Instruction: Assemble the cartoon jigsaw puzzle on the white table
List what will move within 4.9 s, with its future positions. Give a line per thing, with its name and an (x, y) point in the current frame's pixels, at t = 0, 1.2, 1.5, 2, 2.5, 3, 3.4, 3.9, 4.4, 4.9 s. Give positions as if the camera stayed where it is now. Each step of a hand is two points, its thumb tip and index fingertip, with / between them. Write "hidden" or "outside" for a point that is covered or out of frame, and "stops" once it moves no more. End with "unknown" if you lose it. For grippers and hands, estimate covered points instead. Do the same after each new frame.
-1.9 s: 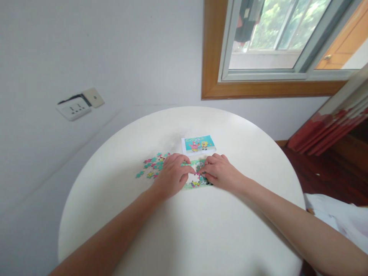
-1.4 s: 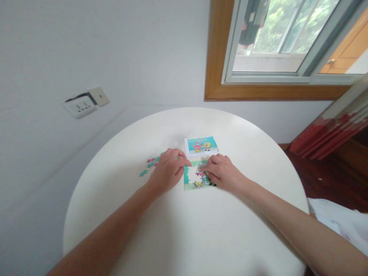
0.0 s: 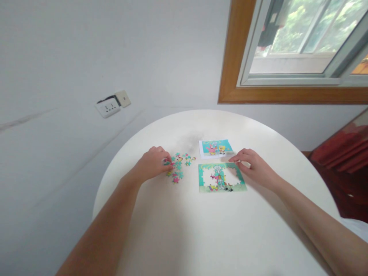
teal patterned jigsaw piece: (187, 156) (187, 156) (187, 156) (187, 156) (185, 157) (185, 156) (184, 157) (185, 157) (197, 157) (212, 173)
left hand: (174, 166)/(170, 163) (184, 155)/(183, 154) (184, 155)/(183, 154) (181, 154)/(181, 154) (181, 158)/(182, 156) (182, 158)/(184, 155) (182, 158)/(182, 156) (181, 158)/(181, 157) (195, 159)/(195, 161) (209, 180)/(208, 180)
right hand: (239, 163)/(230, 163) (236, 165)/(228, 165) (236, 165)/(228, 164) (202, 156)/(197, 154) (190, 152)/(189, 153) (190, 155)/(189, 154) (188, 157)/(186, 156) (188, 156)/(186, 154) (200, 152)/(202, 158) (214, 173)/(214, 176)

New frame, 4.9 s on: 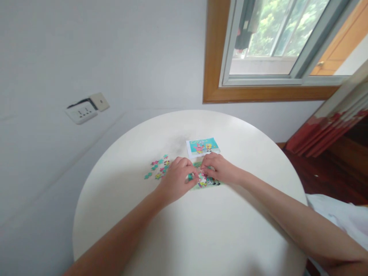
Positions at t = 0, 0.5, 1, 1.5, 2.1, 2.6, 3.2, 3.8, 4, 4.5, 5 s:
left hand: (197, 179)/(197, 179) (198, 178)/(198, 181) (198, 179)/(199, 181) (197, 177)/(198, 179) (193, 173)/(193, 174) (200, 184)/(198, 177) (199, 183)/(199, 178) (200, 183)/(199, 178) (201, 183)/(200, 179) (193, 165)/(194, 167) (199, 163)/(198, 165)
right hand: (202, 171)/(202, 174) (202, 172)/(202, 175) (209, 170)/(205, 172) (210, 175)/(206, 175) (210, 176)/(206, 176) (209, 178)/(205, 178) (206, 180)/(203, 176) (205, 176)/(205, 178) (206, 175)/(202, 174) (204, 171)/(202, 173) (210, 174)/(206, 177)

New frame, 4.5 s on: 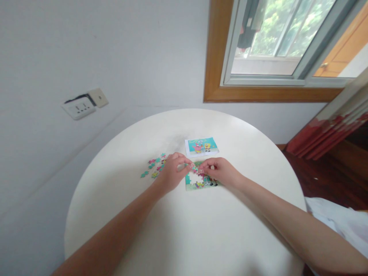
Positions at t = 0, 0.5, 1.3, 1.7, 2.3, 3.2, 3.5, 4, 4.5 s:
left hand: (191, 165)/(192, 167) (197, 163)/(196, 165) (199, 162)/(199, 158) (189, 171)/(196, 167) (185, 173)/(195, 168) (184, 172)/(196, 167) (184, 170)/(196, 164) (147, 156)/(150, 155) (148, 164)/(148, 163)
right hand: (201, 171)/(199, 173) (208, 174)/(204, 178) (207, 174)/(203, 177) (208, 172)/(203, 175) (206, 173)/(201, 169) (207, 173)/(199, 172) (207, 172)/(199, 172) (215, 161)/(205, 162) (213, 161)/(206, 163)

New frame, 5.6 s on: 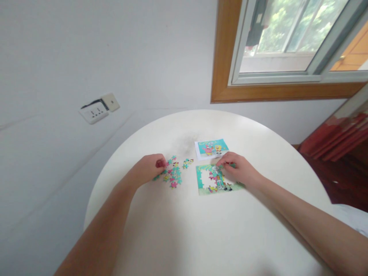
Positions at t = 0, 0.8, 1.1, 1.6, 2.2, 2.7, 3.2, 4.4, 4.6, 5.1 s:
pink jigsaw piece: (166, 164) (167, 163) (197, 176) (211, 186) (214, 175) (213, 178) (214, 176) (212, 179) stops
left hand: (163, 168)/(164, 168) (165, 167)/(166, 167) (194, 180)/(193, 181) (207, 190)/(203, 183) (203, 175)/(205, 172) (208, 181)/(208, 184) (207, 178)/(207, 184) (206, 185)/(205, 182) stops
right hand: (226, 165)/(217, 167) (226, 165)/(217, 167) (218, 167)/(211, 165) (213, 181)/(214, 186) (222, 176)/(220, 181) (220, 180)/(216, 182) (217, 176)/(217, 180) (212, 178)/(213, 178) stops

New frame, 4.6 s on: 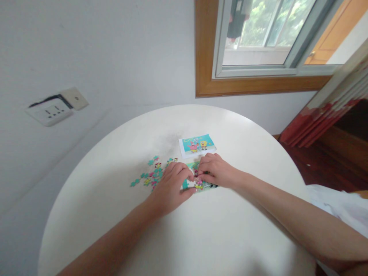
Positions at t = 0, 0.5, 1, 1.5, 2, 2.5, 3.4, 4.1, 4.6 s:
right hand: (197, 179)/(199, 178) (197, 179)/(197, 179) (198, 178)/(196, 176) (207, 179)/(202, 180) (206, 182)/(200, 178) (206, 182)/(201, 181) (205, 187)/(201, 180) (204, 185)/(202, 179) (205, 184)/(201, 179)

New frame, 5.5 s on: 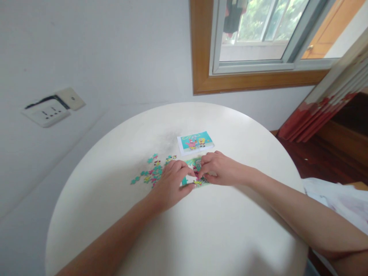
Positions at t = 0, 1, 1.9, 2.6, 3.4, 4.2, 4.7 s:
left hand: (192, 184)/(194, 178) (188, 178)/(197, 177) (176, 168)/(184, 171) (171, 166)/(179, 170) (151, 165)/(154, 163) (136, 176)/(137, 173) (138, 184)/(147, 174)
right hand: (207, 177)/(199, 180) (213, 150)/(204, 150) (212, 151)/(204, 151) (214, 153)/(203, 153) (214, 151)/(204, 152) (214, 154)/(203, 154) (213, 154)/(204, 155)

